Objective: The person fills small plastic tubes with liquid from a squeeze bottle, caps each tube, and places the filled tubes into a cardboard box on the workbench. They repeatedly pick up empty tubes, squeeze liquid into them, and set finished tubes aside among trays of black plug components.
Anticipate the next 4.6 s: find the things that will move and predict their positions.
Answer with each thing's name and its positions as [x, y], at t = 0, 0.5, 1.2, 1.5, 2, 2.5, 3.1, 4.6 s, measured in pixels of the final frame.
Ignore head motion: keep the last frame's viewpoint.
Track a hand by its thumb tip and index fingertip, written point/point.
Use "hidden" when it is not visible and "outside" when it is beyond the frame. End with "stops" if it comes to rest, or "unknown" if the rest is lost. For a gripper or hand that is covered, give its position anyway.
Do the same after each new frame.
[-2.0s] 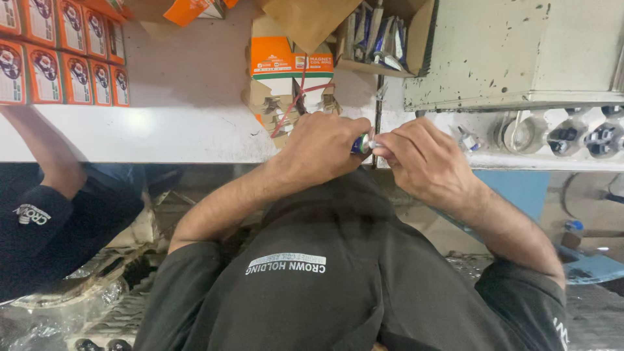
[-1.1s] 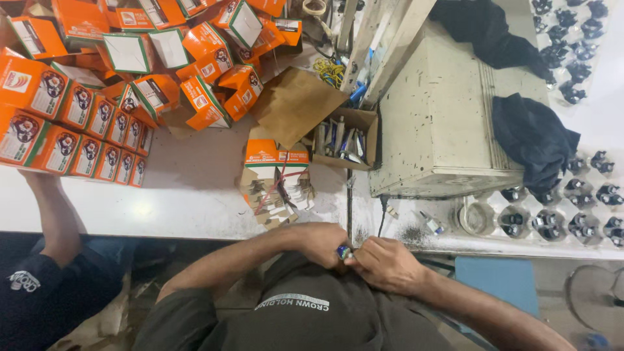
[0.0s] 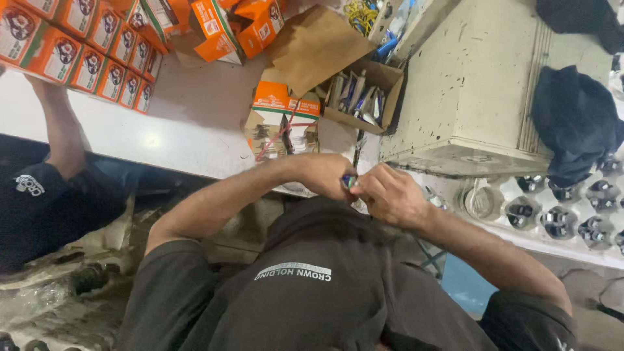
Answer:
white and blue squeeze tube with nozzle: [347, 181] [327, 127] [323, 125] [329, 129] [333, 131] [338, 127] [370, 109] [342, 86]
left hand: [349, 202]/[345, 193] [354, 116]/[349, 129] [344, 146]/[342, 131] [345, 146]/[342, 134] [349, 152]/[346, 147] [355, 155]/[355, 144] [358, 141]/[352, 134] [341, 68]/[364, 78]
right hand: [359, 188]/[363, 188] [374, 146]/[369, 141] [355, 145]/[357, 140] [351, 159]/[350, 161] [352, 162]/[353, 166] [362, 159]/[361, 156] [371, 137]/[372, 135] [351, 140]/[340, 131]

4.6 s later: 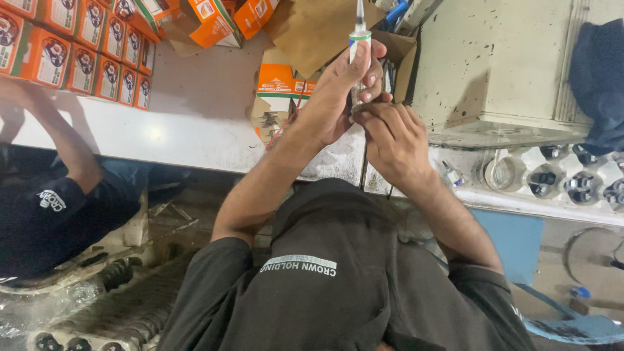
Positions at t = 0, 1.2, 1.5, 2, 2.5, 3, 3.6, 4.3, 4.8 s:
white and blue squeeze tube with nozzle: [359, 66] [385, 87] [384, 75] [322, 73] [351, 58] [365, 75] [375, 69] [386, 61] hidden
left hand: [358, 47]/[383, 55] [363, 112]/[357, 101] [359, 104]/[356, 99] [315, 33]/[324, 58] [369, 45]/[352, 70] [374, 67]/[381, 82] [336, 98]/[335, 103] [321, 100]/[323, 105] [363, 96]/[365, 92]
right hand: [370, 124]/[360, 117] [372, 106]/[370, 106] [374, 99]/[371, 95] [344, 116]/[348, 106] [342, 108]/[355, 101] [355, 104]/[368, 89] [380, 61]/[382, 67] [393, 44]/[396, 41] [391, 53]/[393, 53]

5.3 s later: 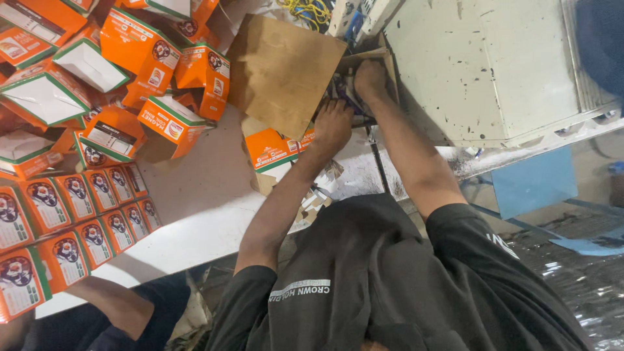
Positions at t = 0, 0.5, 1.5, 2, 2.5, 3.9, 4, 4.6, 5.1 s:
white and blue squeeze tube with nozzle: hidden [373, 85] [413, 199] [461, 238] [459, 236] [400, 208] [377, 206] [339, 210] [372, 221]
left hand: [350, 116]/[350, 111] [356, 113]/[368, 113] [434, 211]/[419, 196] [470, 237]/[467, 218] [442, 236]/[447, 228] [409, 201]/[405, 197] [379, 197]/[383, 194] [360, 200]/[348, 210] [395, 219]/[379, 220]
right hand: [358, 56]/[359, 60] [404, 85]/[401, 76] [432, 218]/[425, 212] [465, 255]/[443, 245] [463, 246]/[469, 227] [408, 227]/[404, 211] [389, 200]/[383, 191] [378, 155]/[374, 146] [399, 226]/[401, 221]

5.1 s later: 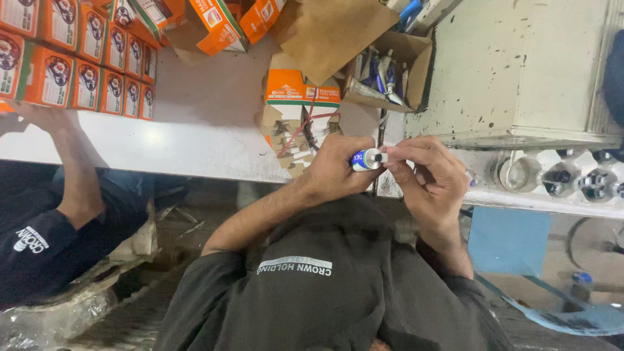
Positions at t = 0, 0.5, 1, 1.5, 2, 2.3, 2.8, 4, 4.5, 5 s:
white and blue squeeze tube with nozzle: [362, 160] [360, 158] [363, 158] [366, 162] [353, 150] [347, 152] [350, 172] [407, 168] [396, 181] [356, 164]
left hand: [384, 165]/[368, 162] [363, 166]/[359, 157] [367, 168]/[360, 159] [370, 175]/[358, 167] [369, 162]/[362, 149] [367, 160]/[351, 165] [363, 186]/[355, 176] [401, 163]/[396, 160] [386, 185]/[381, 178] [368, 149]/[362, 140]
right hand: [387, 161]/[393, 151] [388, 164]/[390, 155] [389, 169]/[394, 158] [388, 172]/[394, 165] [426, 201]/[448, 156] outside/[485, 350] [376, 188]/[380, 173] [418, 164]/[419, 173] [414, 176]/[416, 187] [595, 175]/[524, 126]

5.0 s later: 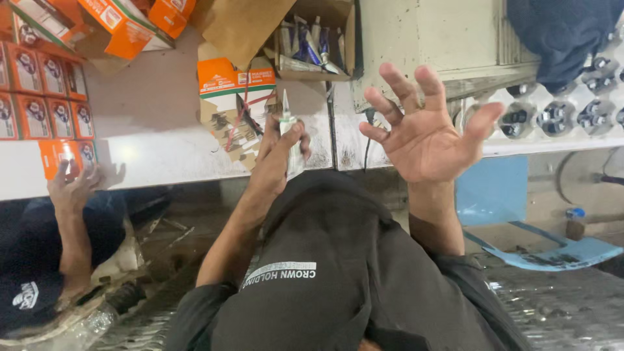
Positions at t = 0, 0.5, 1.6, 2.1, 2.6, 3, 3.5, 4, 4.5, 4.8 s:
white and blue squeeze tube with nozzle: [292, 144] [312, 106] [320, 97] [317, 104] [348, 108] [347, 107] [369, 113] [381, 115] [361, 77] [332, 62]
left hand: [298, 126]/[293, 118] [330, 118]/[323, 95] [340, 118]/[337, 104] [340, 130]/[338, 116] [335, 132]/[338, 120] [341, 136]/[336, 133] [356, 145]/[353, 138] [360, 137]/[362, 130] [354, 108]/[364, 73] [323, 38]/[358, 39]
right hand: [500, 109]/[421, 72] [353, 116]/[352, 110] [346, 125]/[342, 127] [345, 136]/[345, 133] [355, 127]/[358, 115] [354, 132]/[356, 124] [371, 137]/[369, 131] [375, 132]/[375, 130] [364, 117]/[358, 108] [351, 125]/[349, 118]

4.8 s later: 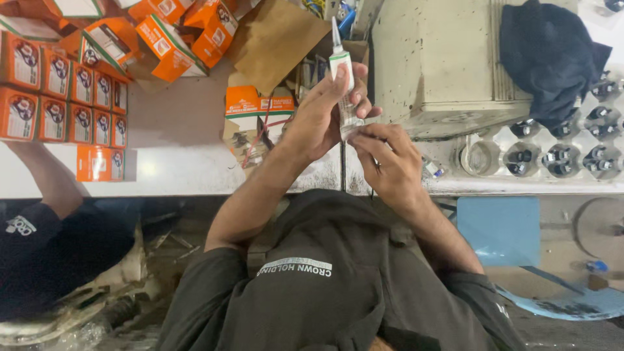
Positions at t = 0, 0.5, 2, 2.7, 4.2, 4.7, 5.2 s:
white and blue squeeze tube with nozzle: [344, 88] [346, 84] [366, 113] [308, 108] [334, 79] hidden hidden
left hand: [338, 67]/[368, 71] [344, 72]/[370, 74] [341, 129]/[340, 116] [300, 77]/[319, 80] [328, 58]/[333, 61] [339, 81]/[337, 68] [332, 106]/[333, 97]
right hand: [359, 144]/[357, 137] [365, 140]/[350, 127] [358, 127]/[356, 115] [326, 144]/[330, 125] [327, 88]/[332, 80] [339, 53]/[347, 64] [338, 57]/[344, 61]

